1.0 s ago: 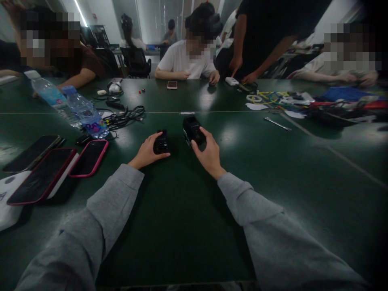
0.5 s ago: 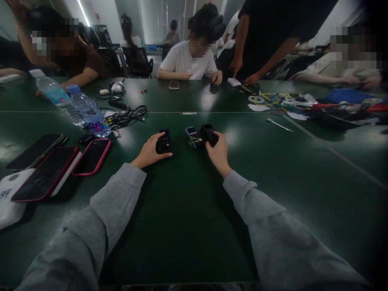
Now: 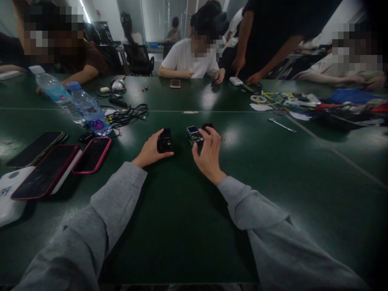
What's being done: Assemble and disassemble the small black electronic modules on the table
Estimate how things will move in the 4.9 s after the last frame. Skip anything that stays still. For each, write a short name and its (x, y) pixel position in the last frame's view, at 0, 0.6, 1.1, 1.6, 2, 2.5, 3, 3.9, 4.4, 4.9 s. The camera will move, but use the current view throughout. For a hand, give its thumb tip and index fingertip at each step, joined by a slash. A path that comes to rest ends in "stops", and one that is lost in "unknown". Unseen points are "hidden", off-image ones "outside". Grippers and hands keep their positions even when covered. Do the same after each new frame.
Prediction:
black module cover: (165, 141) (163, 140) (163, 135) (178, 133) (176, 138) (177, 140) stops
left hand: (171, 155)/(164, 129) (166, 153)/(158, 127) (167, 154)/(157, 124) (167, 154)/(157, 125) (168, 154)/(160, 127) (169, 153)/(160, 127) (168, 152)/(161, 128) (168, 153)/(161, 128) (169, 153)/(162, 128) (168, 151)/(165, 141)
right hand: (197, 145)/(200, 130) (158, 150)/(164, 134) (160, 146)/(166, 128) (174, 139)/(181, 126) (174, 145)/(178, 132) (175, 149)/(181, 134) (198, 150)/(196, 139) (195, 152)/(192, 141) (195, 151)/(193, 140) (195, 150)/(197, 138)

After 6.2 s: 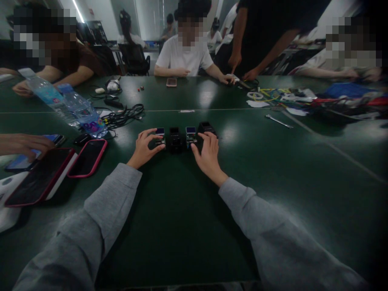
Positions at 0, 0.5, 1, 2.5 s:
left hand: (164, 146)/(161, 139) (159, 139)/(160, 138) (156, 137)/(158, 137) (155, 137)/(157, 137)
right hand: (194, 145)/(198, 134) (211, 137)/(208, 130) (213, 138)/(214, 132) unknown

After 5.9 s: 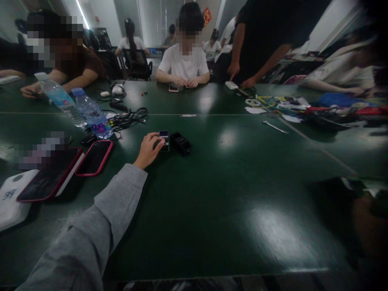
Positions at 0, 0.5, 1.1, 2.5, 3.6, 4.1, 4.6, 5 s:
black module cover: (181, 144) (181, 144) (181, 144) (189, 153) (190, 151) stops
black box with green top: hidden (306, 177) (193, 132) stops
left hand: (163, 141)/(163, 140) (164, 142)/(164, 141) (165, 143)/(165, 141) (169, 149)/(169, 144) (169, 152)/(169, 144) stops

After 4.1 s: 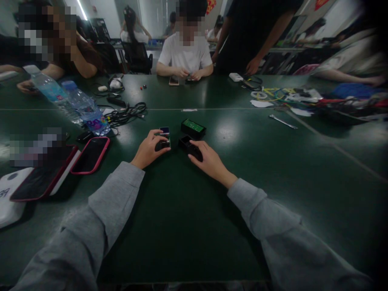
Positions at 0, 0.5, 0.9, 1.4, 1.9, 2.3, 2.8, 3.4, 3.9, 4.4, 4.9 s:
left hand: (168, 149)/(167, 141) (168, 149)/(164, 142) (168, 149)/(164, 141) (168, 149)/(163, 142) (168, 149)/(164, 141) (168, 149)/(164, 142) (168, 149)/(166, 138) (168, 150)/(167, 140) (168, 147)/(165, 135) (168, 147)/(163, 133) (167, 148)/(163, 133)

